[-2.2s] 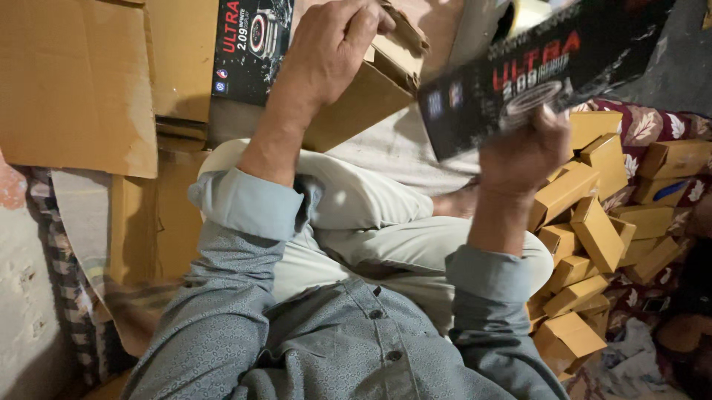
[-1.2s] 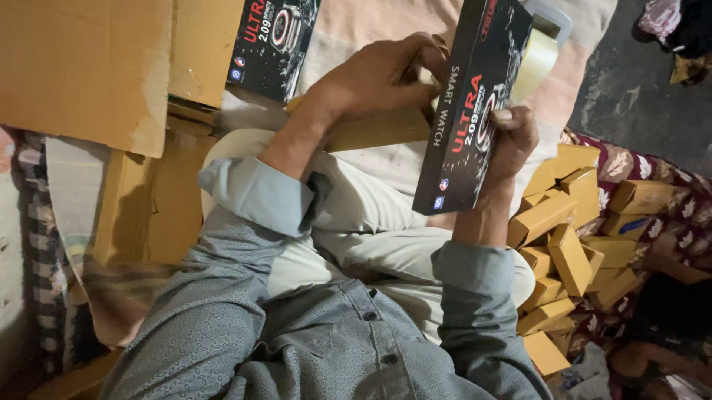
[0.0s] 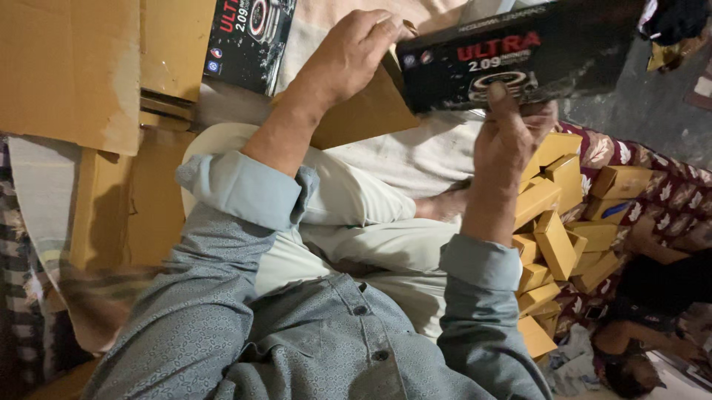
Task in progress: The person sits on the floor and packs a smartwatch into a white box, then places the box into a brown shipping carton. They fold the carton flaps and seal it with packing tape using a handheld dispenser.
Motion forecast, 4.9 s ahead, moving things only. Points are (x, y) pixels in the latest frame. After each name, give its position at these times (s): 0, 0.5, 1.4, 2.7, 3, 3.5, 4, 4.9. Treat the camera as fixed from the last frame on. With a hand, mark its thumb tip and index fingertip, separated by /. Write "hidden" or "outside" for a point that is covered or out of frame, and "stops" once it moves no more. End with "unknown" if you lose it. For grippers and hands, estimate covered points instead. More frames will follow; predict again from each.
black ULTRA smartwatch box: (514, 58) (529, 56) (393, 67) hidden hidden hidden hidden hidden
brown shipping carton: (362, 109) (363, 111) (363, 99) (394, 129) (391, 128) (394, 131) (396, 132) (408, 171)
left hand: (395, 21)/(400, 39) (396, 16)/(397, 40) (395, 15)/(388, 20) (427, 53)/(434, 53) (429, 49)/(436, 49) (439, 85)/(427, 74) (428, 97)/(438, 73) (447, 136)/(445, 121)
right hand: (495, 89)/(516, 81) (501, 91)/(525, 85) (375, 109)/(400, 71) (465, 91)/(478, 80) (455, 93)/(450, 88) (471, 97)/(466, 82) (468, 93)/(461, 91) (497, 88)/(489, 98)

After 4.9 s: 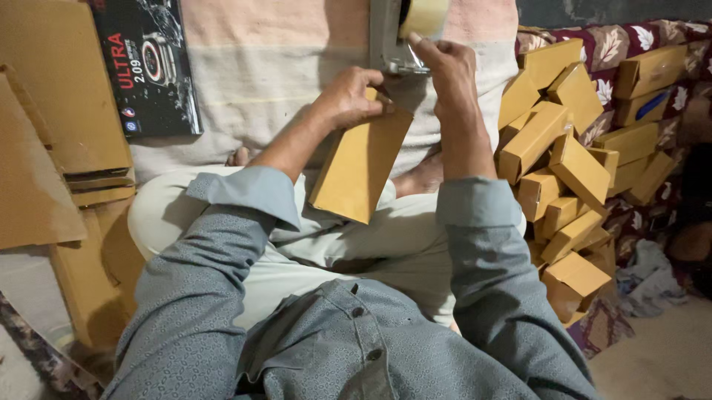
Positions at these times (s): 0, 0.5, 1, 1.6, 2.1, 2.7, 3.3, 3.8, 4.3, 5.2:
brown shipping carton: (362, 158) (361, 153) (360, 154) (322, 79) (297, 65) (316, 85) (328, 78) (318, 49) (261, 72) (279, 29)
strip of clear packing tape: hidden (412, 60) (407, 78) (394, 112) (307, 66) (319, 83) hidden hidden hidden hidden
left hand: (386, 108)/(381, 93) (379, 105)/(381, 85) (382, 106)/(378, 87) (323, 48)/(315, 17) (298, 93)/(290, 54) (299, 94)/(308, 61) (330, 78)/(324, 67) (334, 68)/(292, 32) (256, 40)/(220, 24) (247, 12)/outside
right hand: (414, 40)/(415, 52) (421, 62)/(418, 82) (412, 86)/(406, 102) (392, 116)/(390, 128) (318, 76)/(321, 91) (311, 98)/(329, 116) (306, 108)/(319, 113) (306, 82)/(317, 91) (314, 139)/(334, 119) (277, 26)/outside

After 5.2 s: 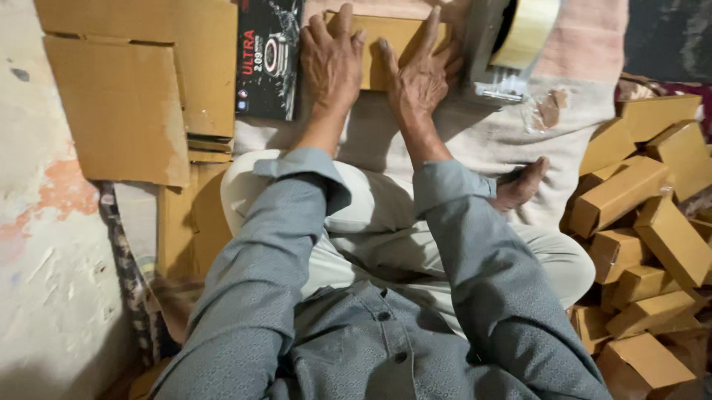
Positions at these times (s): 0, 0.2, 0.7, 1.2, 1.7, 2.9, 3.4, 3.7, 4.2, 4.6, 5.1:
brown shipping carton: (384, 52) (379, 61) (379, 66) (388, 60) (379, 77) (367, 85) (384, 90) (400, 136) (409, 243) (421, 304) (658, 280)
left hand: (360, 35)/(344, 9) (362, 28)/(343, 17) (353, 11)/(336, 14) (363, 22)/(343, 26) (333, 46)/(322, 44) (337, 45)/(322, 49) (338, 40)/(310, 35) (357, 100)/(322, 82) (369, 250)/(332, 202) (353, 308)/(358, 256) (395, 265)/(401, 249)
right hand: (383, 49)/(437, 17) (401, 29)/(432, 21) (408, 31)/(433, 30) (407, 28)/(429, 29) (410, 69)/(423, 62) (389, 85)/(417, 51) (381, 105)/(432, 77) (455, 127)/(462, 109) (473, 256)/(478, 223) (498, 335)/(486, 322) (665, 331)/(656, 316)

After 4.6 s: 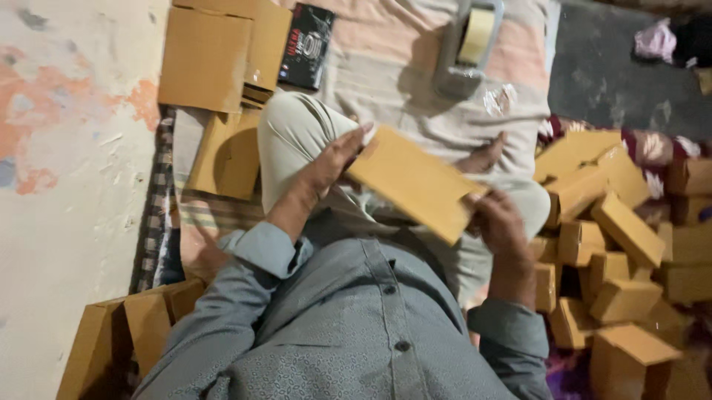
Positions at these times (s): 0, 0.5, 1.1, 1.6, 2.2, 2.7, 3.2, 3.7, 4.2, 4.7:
brown shipping carton: (414, 183) (624, 224) (638, 254) stops
brown shipping carton: hidden hidden hidden hidden hidden hidden hidden (345, 87) (384, 173) (376, 204)
left hand: (361, 141)/(367, 130) (394, 164)/(399, 160) (336, 156)/(341, 156) (345, 212)/(345, 208) (346, 106)/(347, 104) (314, 29)/(312, 35) (303, 16)/(299, 19) (342, 138)/(346, 139) (343, 194)/(324, 175) (363, 158)/(359, 131)
right hand: (476, 196)/(467, 194) (638, 258)/(627, 248) (598, 176)/(589, 168) (494, 136)/(486, 139) (476, 138)/(465, 137) (455, 136)/(448, 135) (453, 140)/(446, 139) (425, 120)/(439, 95) (426, 130)/(423, 131) (411, 153)/(411, 146)

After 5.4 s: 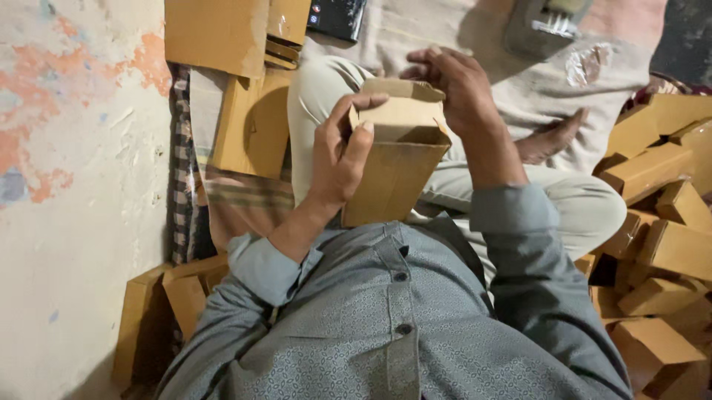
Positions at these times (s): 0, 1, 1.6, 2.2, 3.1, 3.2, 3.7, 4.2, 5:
black ULTRA smartwatch box: (336, 17) outside outside (553, 8) (495, 27) (489, 35) (496, 2) outside (535, 1)
brown shipping carton: (395, 161) (386, 115) outside outside outside outside outside outside outside
left hand: (368, 125)/(380, 101) (355, 53)/(368, 55) outside outside outside outside outside outside outside
right hand: (433, 54)/(418, 62) outside outside outside outside/(532, 7) (560, 16)/(534, 17) (514, 1)/outside outside outside

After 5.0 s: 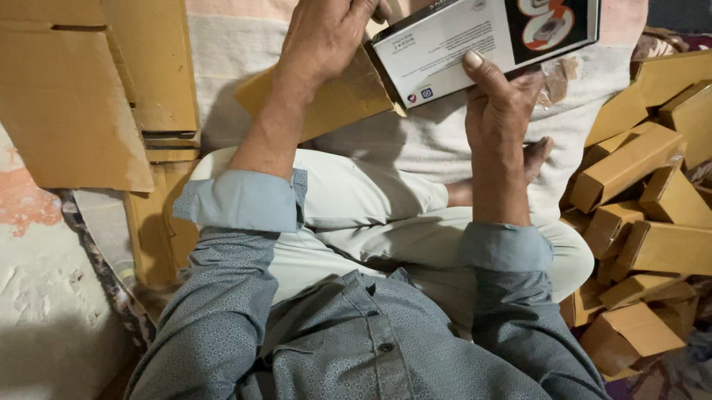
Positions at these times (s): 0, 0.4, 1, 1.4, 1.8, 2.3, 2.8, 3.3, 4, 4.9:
black ULTRA smartwatch box: (484, 42) (477, 37) (367, 59) (404, 25) (411, 40) (405, 36) hidden hidden hidden hidden
brown shipping carton: (332, 98) (331, 95) (326, 87) (376, 77) (379, 106) (393, 103) (391, 120) (388, 128) (386, 151) (410, 166)
left hand: outside/(375, 11) outside/(383, 2) outside outside (401, 11)/(377, 21) outside outside/(404, 2) (406, 52)/(405, 56) (425, 92)/(418, 74) (453, 125)/(440, 100)
right hand: (477, 61)/(494, 38) (456, 64)/(476, 39) (375, 101)/(409, 43) (422, 81)/(498, 7) (430, 79)/(448, 44) (437, 77)/(456, 42) (445, 71)/(462, 37) (438, 71)/(453, 28) (524, 53)/(515, 53) (523, 86)/(516, 101)

